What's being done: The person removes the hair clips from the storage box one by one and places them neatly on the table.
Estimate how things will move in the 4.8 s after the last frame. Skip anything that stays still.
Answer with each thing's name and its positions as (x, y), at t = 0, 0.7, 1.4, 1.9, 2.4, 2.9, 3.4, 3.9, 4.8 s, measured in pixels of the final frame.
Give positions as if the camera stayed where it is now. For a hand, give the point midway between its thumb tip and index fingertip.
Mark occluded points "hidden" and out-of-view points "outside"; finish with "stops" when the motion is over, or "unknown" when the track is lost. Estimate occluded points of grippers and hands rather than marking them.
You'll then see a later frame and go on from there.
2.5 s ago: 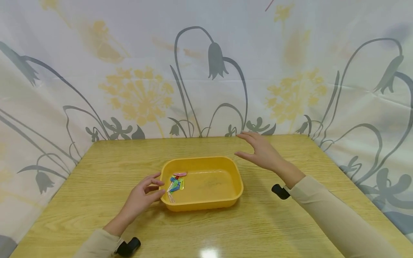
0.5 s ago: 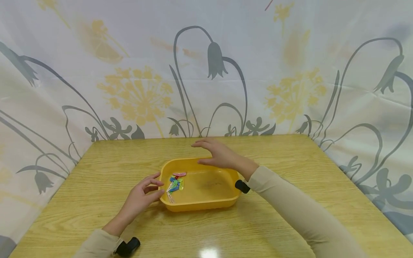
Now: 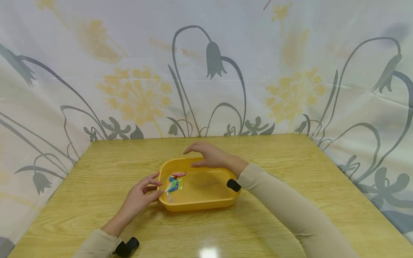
yellow hair clip: (181, 184) (181, 184) (181, 184) (184, 184) (188, 186) (188, 186) (189, 176) (190, 170) (204, 161)
right hand: (189, 160) (186, 175) (184, 183) (186, 183) (191, 185) (191, 185) (190, 178) (194, 171) (208, 162)

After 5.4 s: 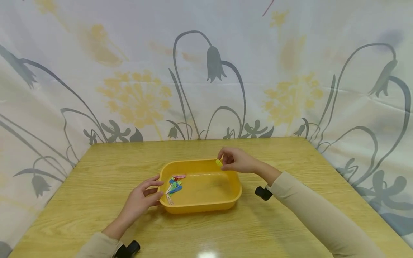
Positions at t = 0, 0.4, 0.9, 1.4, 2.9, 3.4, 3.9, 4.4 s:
yellow hair clip: (219, 163) (226, 163) (234, 164) (240, 164) (247, 171) stops
right hand: (221, 164) (228, 164) (236, 165) (242, 165) (249, 170) (248, 170) (249, 166) (244, 158)

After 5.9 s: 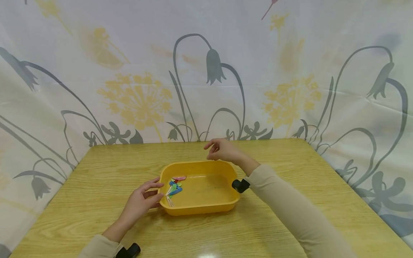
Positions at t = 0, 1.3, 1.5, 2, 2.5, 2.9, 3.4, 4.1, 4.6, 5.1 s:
right hand: (208, 154) (184, 174) (182, 177) (181, 182) (180, 184) (184, 182) (181, 183) (184, 185) stops

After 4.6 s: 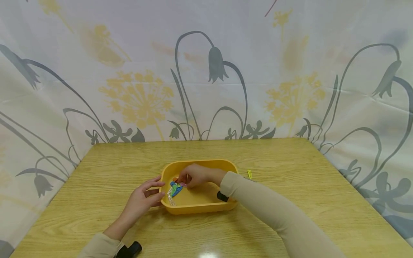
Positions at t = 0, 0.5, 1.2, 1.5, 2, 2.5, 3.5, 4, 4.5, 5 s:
pink hair clip: (183, 184) (183, 183) (185, 173) (191, 169) (201, 164) (211, 162) (230, 159) (244, 159) (251, 161) (255, 169)
right hand: (185, 185) (186, 186) (187, 174) (192, 168) (202, 163) (211, 160) (230, 158) (243, 156) (251, 159) (255, 166)

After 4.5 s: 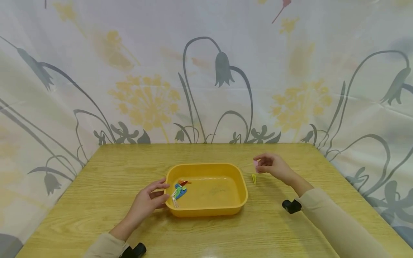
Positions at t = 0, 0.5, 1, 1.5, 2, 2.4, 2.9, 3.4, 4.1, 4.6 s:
pink hair clip: (256, 166) (259, 173) (262, 177) (260, 179) stops
right hand: (256, 163) (260, 170) (262, 174) (260, 177) (260, 170) (255, 161) (246, 155) (233, 154) (215, 158) (202, 165)

